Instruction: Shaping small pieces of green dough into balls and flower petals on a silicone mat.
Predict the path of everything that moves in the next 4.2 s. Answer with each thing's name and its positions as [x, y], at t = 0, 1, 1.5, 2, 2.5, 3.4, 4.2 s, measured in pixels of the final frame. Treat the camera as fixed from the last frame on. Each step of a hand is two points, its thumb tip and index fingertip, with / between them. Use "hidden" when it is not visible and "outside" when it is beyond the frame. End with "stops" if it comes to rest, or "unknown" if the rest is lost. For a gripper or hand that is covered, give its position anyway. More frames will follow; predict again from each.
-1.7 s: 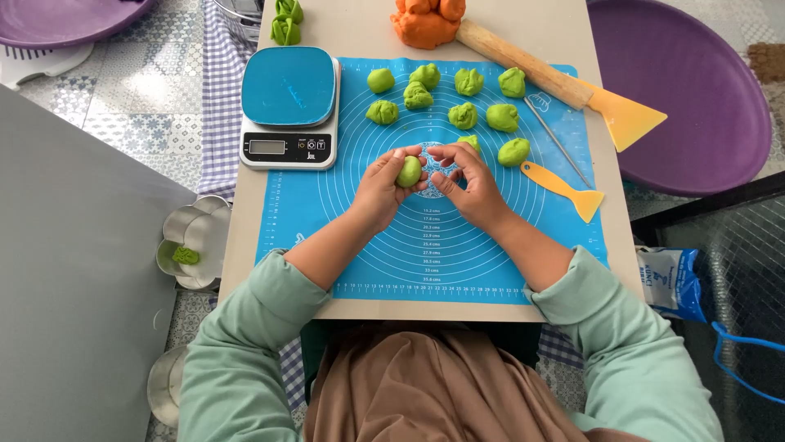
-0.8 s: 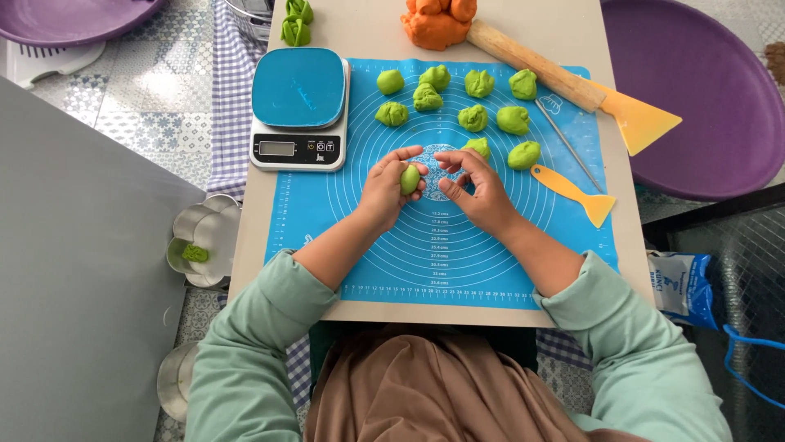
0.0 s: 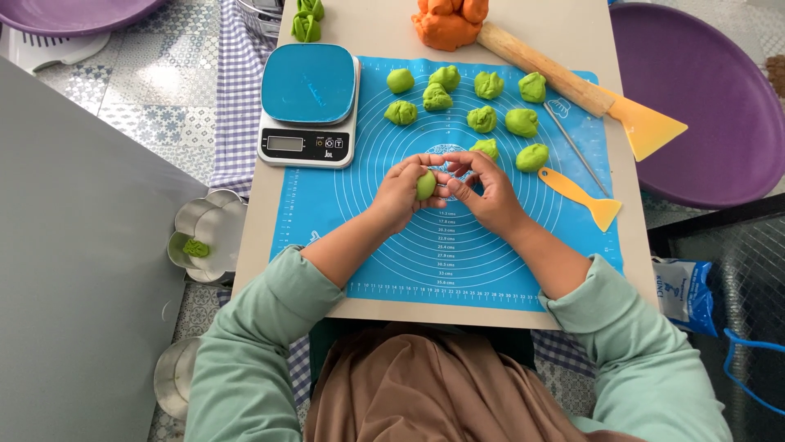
left hand: [424, 168]/[442, 162] [402, 142]/[456, 167] [394, 140]/[410, 117] [365, 141]/[384, 120] [365, 139]/[386, 122] [364, 137]/[388, 121] [387, 136]/[392, 125]
right hand: [447, 179]/[443, 155] [421, 211]/[414, 174] [415, 220]/[431, 226] [385, 147]/[398, 141] [408, 207]/[425, 208] [384, 133]/[409, 97] [427, 185]/[426, 148]

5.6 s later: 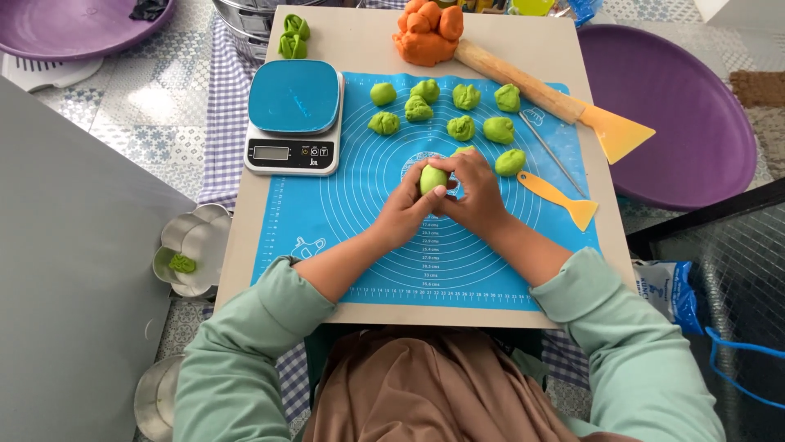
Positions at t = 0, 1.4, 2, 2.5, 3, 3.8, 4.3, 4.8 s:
smooth green dough ball: [433, 180] [411, 166] [409, 169] [423, 196] [420, 173] [426, 186] [444, 219] hidden
wooden rolling pin: [520, 82] [538, 59] [529, 58] stops
thin metal stick: [553, 155] [553, 155] [553, 155] [553, 155] [540, 140] [570, 135] stops
left hand: [443, 187]/[442, 156] [416, 166]/[420, 156] [429, 179]/[414, 153] [455, 204]/[439, 200] [438, 189]/[435, 165] [442, 197]/[427, 222] [426, 178]/[425, 187] [488, 311]/[482, 299]
right hand: [422, 195]/[431, 161] [573, 84]/[579, 69] [560, 86]/[570, 60] [438, 194]/[413, 179] [534, 144]/[543, 135] [429, 235]/[417, 182] [429, 225]/[434, 209] [373, 198]/[394, 173]

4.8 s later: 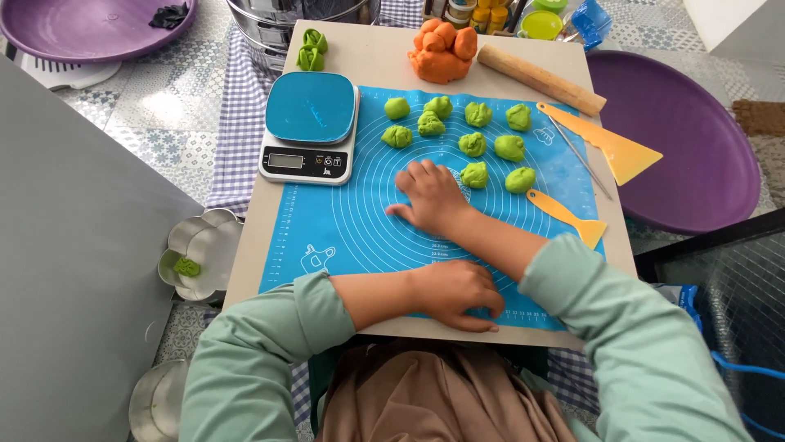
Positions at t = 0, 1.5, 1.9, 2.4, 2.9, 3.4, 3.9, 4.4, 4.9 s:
smooth green dough ball: hidden hidden hidden [426, 191] [453, 203] [444, 196] [446, 187] [442, 192] [441, 194]
left hand: [499, 329]/[492, 317] [447, 249]/[409, 182] [426, 212]/[403, 174] [437, 236]/[411, 184] [451, 236]/[443, 185] [453, 218]/[445, 178] [444, 194]/[440, 175] [436, 181]/[433, 184] [438, 180]/[429, 205]
right hand: [384, 211]/[406, 188] [390, 189]/[413, 165] [391, 168]/[401, 155] [407, 192]/[411, 180] [449, 204]/[448, 186] [452, 186]/[466, 169] [459, 184]/[456, 171] [456, 187]/[453, 174] [452, 192]/[449, 179]

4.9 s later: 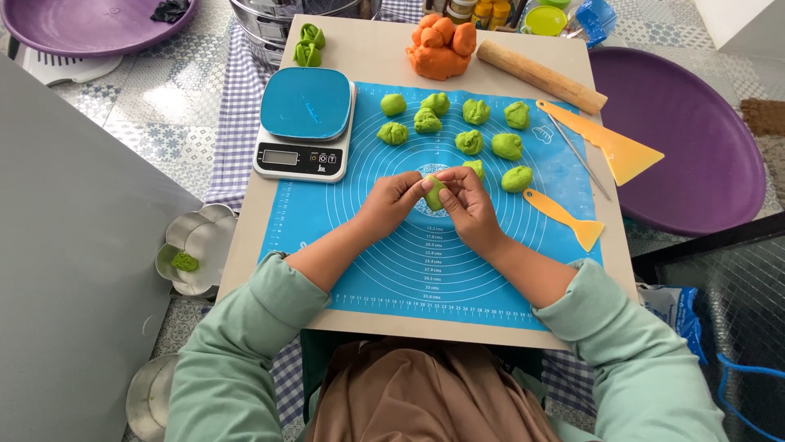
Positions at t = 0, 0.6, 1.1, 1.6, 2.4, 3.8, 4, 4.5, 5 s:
smooth green dough ball: [434, 192] [428, 186] [424, 197] [420, 191] [402, 182] [394, 181] [390, 176] [389, 182] [397, 185]
left hand: [431, 177]/[422, 202] [420, 171]/[415, 181] [430, 182]/[442, 185] [428, 189]/[436, 178] [397, 156]/[414, 173] [384, 171]/[384, 152] [385, 152]/[386, 150] [383, 170]/[391, 148] [387, 159]/[404, 170]
right hand: [445, 190]/[442, 176] [442, 193]/[437, 174] [438, 198]/[440, 185] [429, 208]/[432, 185] [422, 210]/[430, 180] [417, 212]/[414, 183] [416, 213]/[412, 185] [413, 216]/[405, 201] [410, 217]/[404, 202]

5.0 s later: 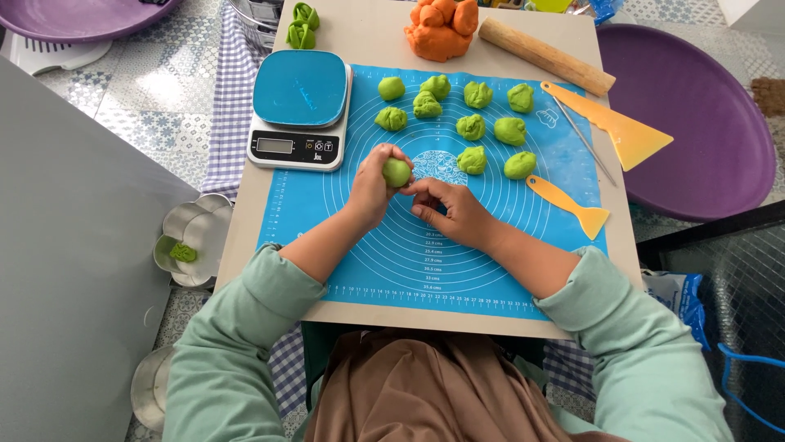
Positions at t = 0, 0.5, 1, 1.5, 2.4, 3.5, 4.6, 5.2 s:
smooth green dough ball: [396, 172] [403, 176] [405, 181] [396, 173] [393, 178] [393, 170] [411, 165] [535, 92]
lumpy green dough piece: [520, 98] [520, 98] [520, 98] [520, 98] [520, 98] [521, 94] [438, 190] [438, 190]
left hand: [386, 145]/[404, 156] [393, 159]/[398, 133] [407, 155]/[417, 164] [412, 159]/[412, 163] [383, 137]/[400, 168] [401, 152]/[403, 156] [385, 147]/[415, 139] [417, 162]/[419, 133]
right hand: [410, 206]/[404, 190] [413, 204]/[415, 184] [412, 202]/[411, 177] [414, 202]/[413, 173] [437, 175]/[438, 153] [505, 99]/[512, 77] [402, 182]/[398, 151] [529, 85]/[541, 83]

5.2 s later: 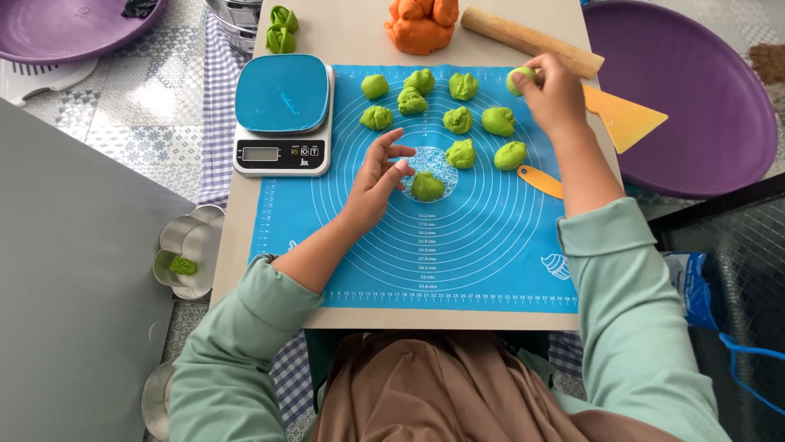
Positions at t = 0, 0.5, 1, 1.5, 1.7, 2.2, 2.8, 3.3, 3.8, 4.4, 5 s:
smooth green dough ball: [520, 81] [503, 86] stops
lumpy green dough piece: [427, 187] [427, 187] [429, 188] [418, 175] [392, 154] [377, 149] [363, 145] [375, 153] [376, 155] [326, 141] [377, 153]
creased green dough piece: [498, 122] [498, 122] [498, 122] [498, 122] [496, 118] [503, 93] [409, 159] stops
oval green dough piece: [510, 155] [510, 155] [510, 155] [510, 155] [510, 155] [510, 155] [510, 155] [510, 155] [504, 146] [416, 129] [414, 154]
left hand: [402, 162]/[403, 132] [403, 164]/[407, 139] [433, 201]/[437, 176] [424, 174]/[422, 168] [389, 149]/[397, 147] [367, 142]/[380, 141] [378, 146]/[368, 140] [377, 153]/[384, 131] [378, 157]/[381, 142] [318, 139]/[324, 130] [387, 148]/[396, 148]
right hand: [514, 74]/[525, 70] [504, 84]/[506, 61] [533, 34]/[519, 55] [495, 106]/[492, 96] [481, 129]/[486, 111] [486, 99]/[499, 76] [425, 141]/[418, 121] [510, 108]/[510, 95] [489, 161]/[503, 150] [409, 127]/[416, 114] [411, 195]/[412, 179]

